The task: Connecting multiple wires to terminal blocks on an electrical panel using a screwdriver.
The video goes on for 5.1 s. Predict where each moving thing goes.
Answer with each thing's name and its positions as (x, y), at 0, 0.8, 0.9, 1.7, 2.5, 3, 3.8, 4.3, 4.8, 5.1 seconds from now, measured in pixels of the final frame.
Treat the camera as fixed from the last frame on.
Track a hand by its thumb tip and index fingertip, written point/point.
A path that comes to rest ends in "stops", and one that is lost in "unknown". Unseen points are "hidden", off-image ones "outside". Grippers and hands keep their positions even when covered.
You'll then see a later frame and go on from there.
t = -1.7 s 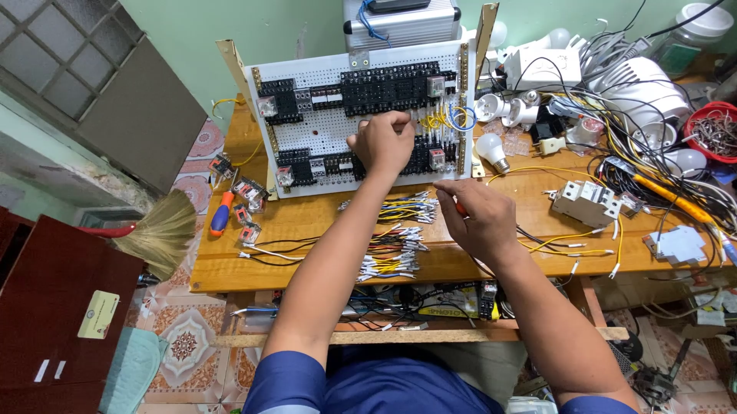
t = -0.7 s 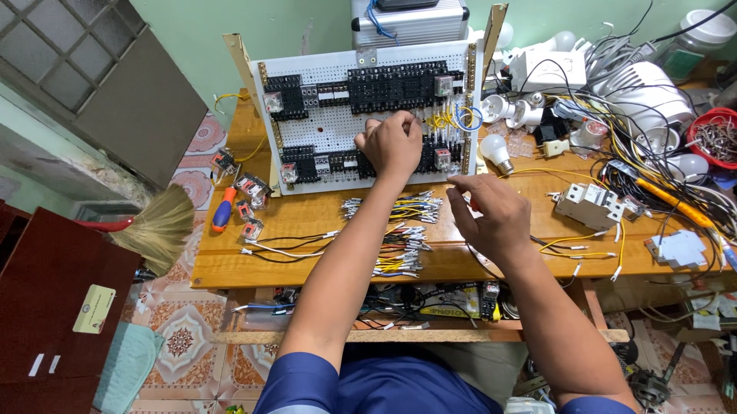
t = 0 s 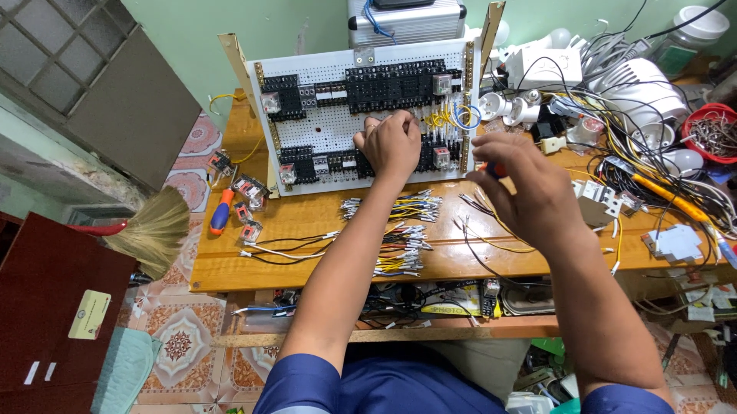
orange and blue screwdriver: (495, 169) (441, 107) (442, 106) (434, 108) (431, 106) (434, 101) (432, 103) (428, 100) (429, 107) (434, 109)
right hand: (470, 170)/(473, 153) (437, 111)/(443, 112) (438, 108)/(443, 110) (420, 115)/(435, 109) (437, 105)/(432, 95) (423, 107)/(445, 92) (417, 112)/(436, 82) (432, 101)/(428, 76) (432, 105)/(443, 107) (427, 109)/(447, 104)

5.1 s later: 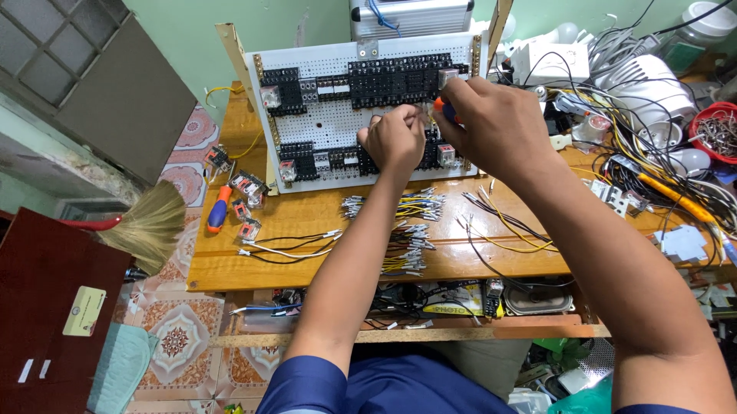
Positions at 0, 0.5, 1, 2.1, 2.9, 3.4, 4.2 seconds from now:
orange and blue screwdriver: (443, 107) (473, 108) (490, 129) hidden (465, 126) (499, 130) (505, 141)
right hand: (436, 107)/(457, 101) (460, 110)/(481, 98) (465, 124)/(488, 127) (438, 131)/(438, 130) (457, 127)/(456, 123) (484, 130)/(485, 125) (488, 137)/(490, 132)

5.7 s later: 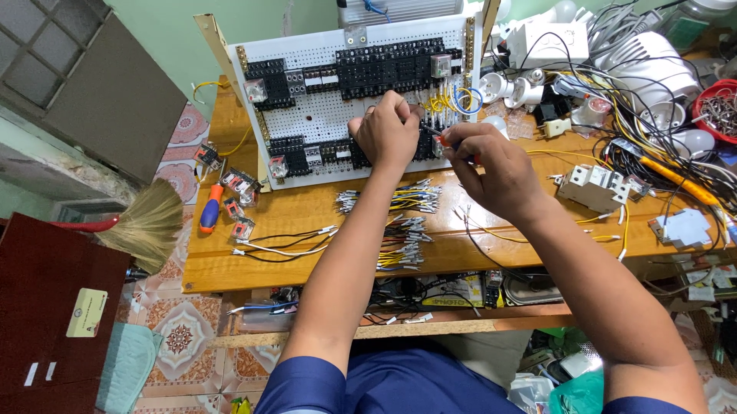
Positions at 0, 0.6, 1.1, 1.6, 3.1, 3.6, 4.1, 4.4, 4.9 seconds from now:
orange and blue screwdriver: (446, 141) (436, 135) (441, 137) (447, 135) (438, 137) (436, 135) (437, 136) (432, 135) (435, 140)
right hand: (446, 147)/(457, 157) (437, 144)/(435, 135) (426, 157)/(431, 147) (436, 151)/(434, 144) (438, 151)/(441, 142) (433, 154)/(439, 143) (435, 154)/(440, 144) (442, 159)/(438, 147) (429, 160)/(435, 131)

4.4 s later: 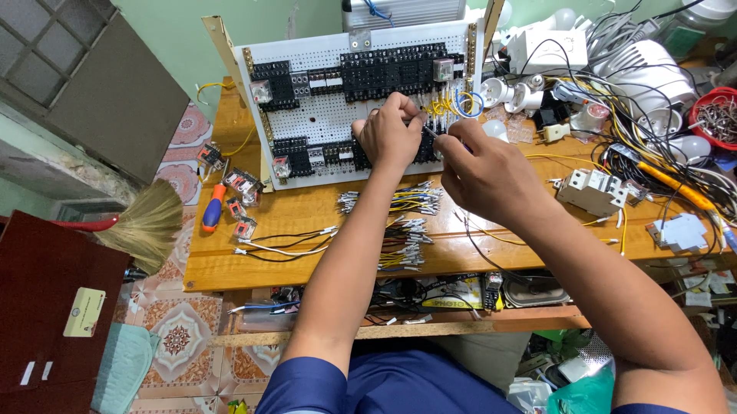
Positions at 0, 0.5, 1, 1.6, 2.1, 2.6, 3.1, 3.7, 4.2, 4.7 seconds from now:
orange and blue screwdriver: (436, 137) (439, 142) (438, 135) (528, 174) (536, 279) (526, 246) stops
right hand: (445, 161)/(442, 149) (433, 161)/(440, 134) (442, 148)/(451, 151) (493, 168)/(508, 169) (527, 286)/(530, 269) (524, 252)/(527, 238) (513, 243)/(515, 232) stops

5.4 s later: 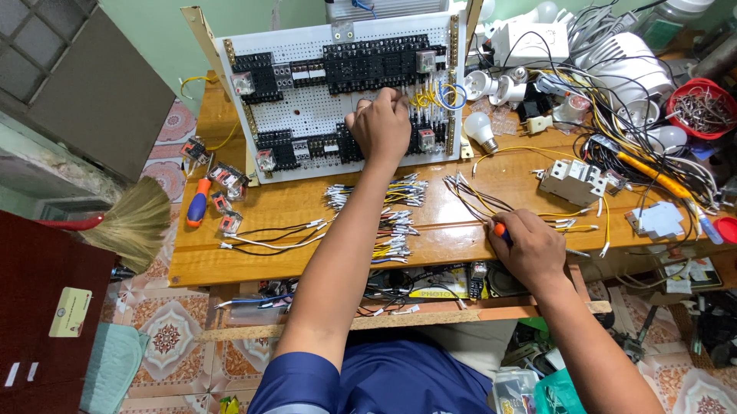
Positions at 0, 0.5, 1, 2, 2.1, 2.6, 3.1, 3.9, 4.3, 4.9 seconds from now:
orange and blue screwdriver: (503, 231) (503, 230) (520, 231) (464, 299) (453, 312) (490, 341) (471, 291) (432, 187) (439, 177) (431, 184)
short yellow jumper wire: hidden hidden hidden hidden hidden hidden (382, 187) (390, 165) stops
left hand: (403, 100)/(401, 103) (407, 98)/(402, 104) (407, 106)/(399, 100) (363, 228)/(363, 223) (363, 228)/(364, 222) (375, 210)/(374, 209) (379, 196)/(374, 198) (388, 172)/(393, 166) (386, 178)/(392, 174) (389, 185)/(388, 176)

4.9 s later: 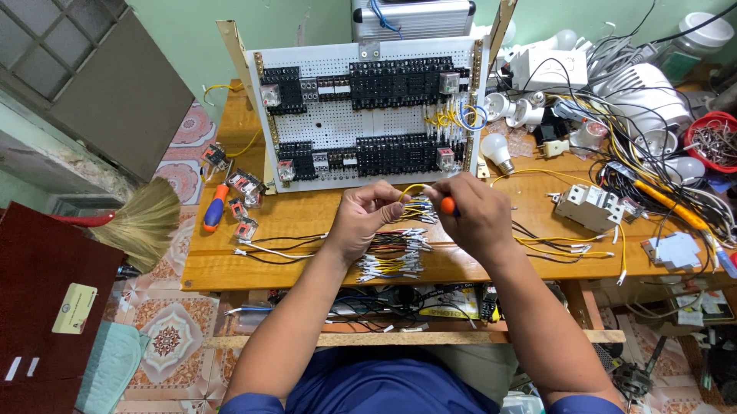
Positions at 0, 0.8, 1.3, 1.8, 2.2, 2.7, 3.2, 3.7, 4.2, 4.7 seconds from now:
orange and blue screwdriver: (451, 207) (437, 252) (430, 258) (425, 260) (421, 233) (402, 238) (406, 232) (424, 221) (430, 216) (436, 219)
short red jumper wire: hidden hidden hidden hidden hidden hidden hidden hidden (410, 213) (390, 224)
left hand: (408, 206)/(407, 197) (360, 250)/(372, 249) (378, 263)/(379, 259) (380, 270)/(378, 256) (385, 273)/(382, 245) (385, 274)/(382, 248) (374, 243)/(376, 233) (384, 236)/(390, 226) (384, 242)/(395, 220) (392, 228)/(389, 214)
right hand: (432, 189)/(438, 191) (435, 256)/(434, 248) (420, 267)/(418, 255) (417, 273)/(419, 257) (407, 242)/(408, 227) (398, 246)/(395, 232) (409, 236)/(401, 222) (420, 227)/(416, 212) (423, 222)/(420, 207) (415, 217)/(416, 208)

